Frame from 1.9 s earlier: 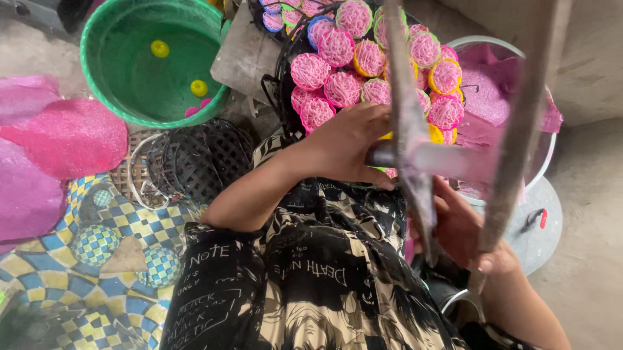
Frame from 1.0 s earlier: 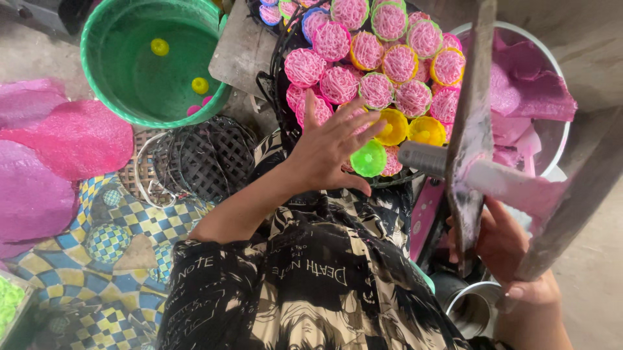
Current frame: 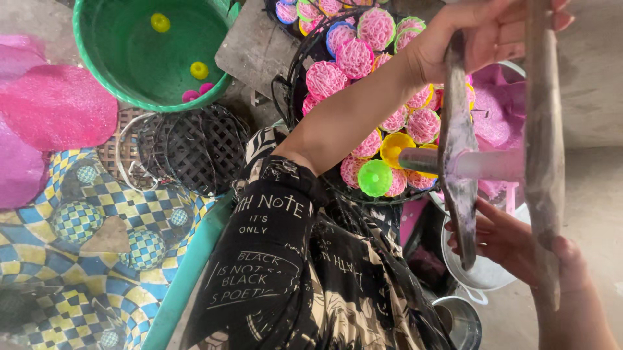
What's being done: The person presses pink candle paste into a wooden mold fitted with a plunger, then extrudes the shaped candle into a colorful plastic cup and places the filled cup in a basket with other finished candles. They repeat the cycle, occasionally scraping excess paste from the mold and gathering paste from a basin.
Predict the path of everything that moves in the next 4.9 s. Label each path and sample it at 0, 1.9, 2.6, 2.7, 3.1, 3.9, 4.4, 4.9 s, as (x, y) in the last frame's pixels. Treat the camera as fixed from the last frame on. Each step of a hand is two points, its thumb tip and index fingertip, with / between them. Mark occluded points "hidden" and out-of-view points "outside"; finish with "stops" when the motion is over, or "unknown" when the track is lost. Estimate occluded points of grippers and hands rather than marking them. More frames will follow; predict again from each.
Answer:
wooden mold with metal barrel: (454, 163) (455, 175) (413, 183) (413, 174) (416, 189) (451, 172) (337, 246) (356, 217)
wooden plunger with white piston: (540, 165) (523, 185) (453, 182) (453, 175) (448, 189) (485, 181) (318, 159) (333, 163)
right hand: (564, 242)/(472, 201) (539, 255)/(468, 204) (484, 233)/(443, 231) (479, 220)/(445, 227) (476, 236)/(451, 241) (484, 242)/(448, 222) (374, 211)/(372, 200) (394, 208)/(393, 194)

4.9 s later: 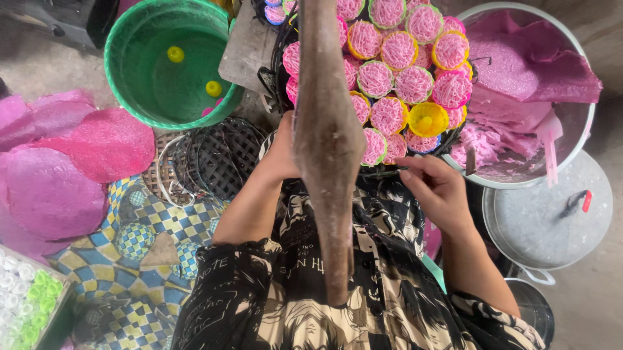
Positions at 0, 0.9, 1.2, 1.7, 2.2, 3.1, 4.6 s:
wooden mold with metal barrel: (358, 186) (387, 112) (359, 110) (269, 75) (267, 75) (264, 32) (394, 7)
wooden plunger with white piston: (327, 136) outside (606, 142) (473, 104) (475, 107) (437, 86) (511, 87)
wooden-handled paste spatula: (471, 159) (471, 159) (471, 159) (471, 159) (471, 159) (506, 162) (521, 191)
left hand: (340, 156)/(337, 119) (389, 134)/(389, 101) (400, 132)/(414, 92) (328, 97)/(327, 61) (327, 99)/(326, 61) (310, 70)/(310, 29) (431, 55)/(416, 17)
right hand: (404, 174)/(401, 159) (604, 196)/outside outside (423, 148)/(424, 134) (422, 144)/(422, 135) (514, 170)/(516, 174) (518, 188)/(518, 191)

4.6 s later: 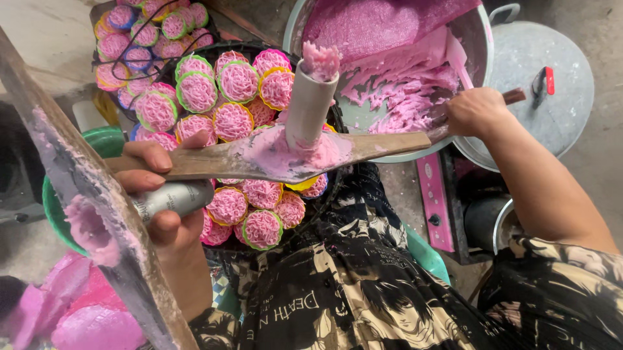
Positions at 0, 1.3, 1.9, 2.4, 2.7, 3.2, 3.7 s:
wooden mold with metal barrel: (95, 226) (104, 276) (207, 211) (382, 113) (377, 85) (382, 85) (345, 69)
wooden plunger with white piston: (297, 151) (298, 188) (311, 209) (401, 165) (398, 139) (371, 163) (372, 157)
wooden-handled paste spatula: (462, 119) (438, 120) (494, 116) outside outside outside (622, 305)
left hand: (174, 218)/(151, 178) (196, 258)/(170, 253) (267, 207)/(244, 171) (382, 131)/(376, 98) (366, 97)/(361, 77) (378, 104)/(365, 80) (345, 88)/(335, 66)
right hand: (454, 123)/(457, 123) (432, 126)/(433, 125) (503, 109)/(501, 95) (583, 94)/(577, 41) (479, 128)/(471, 116) (588, 127)/outside (585, 139)/outside

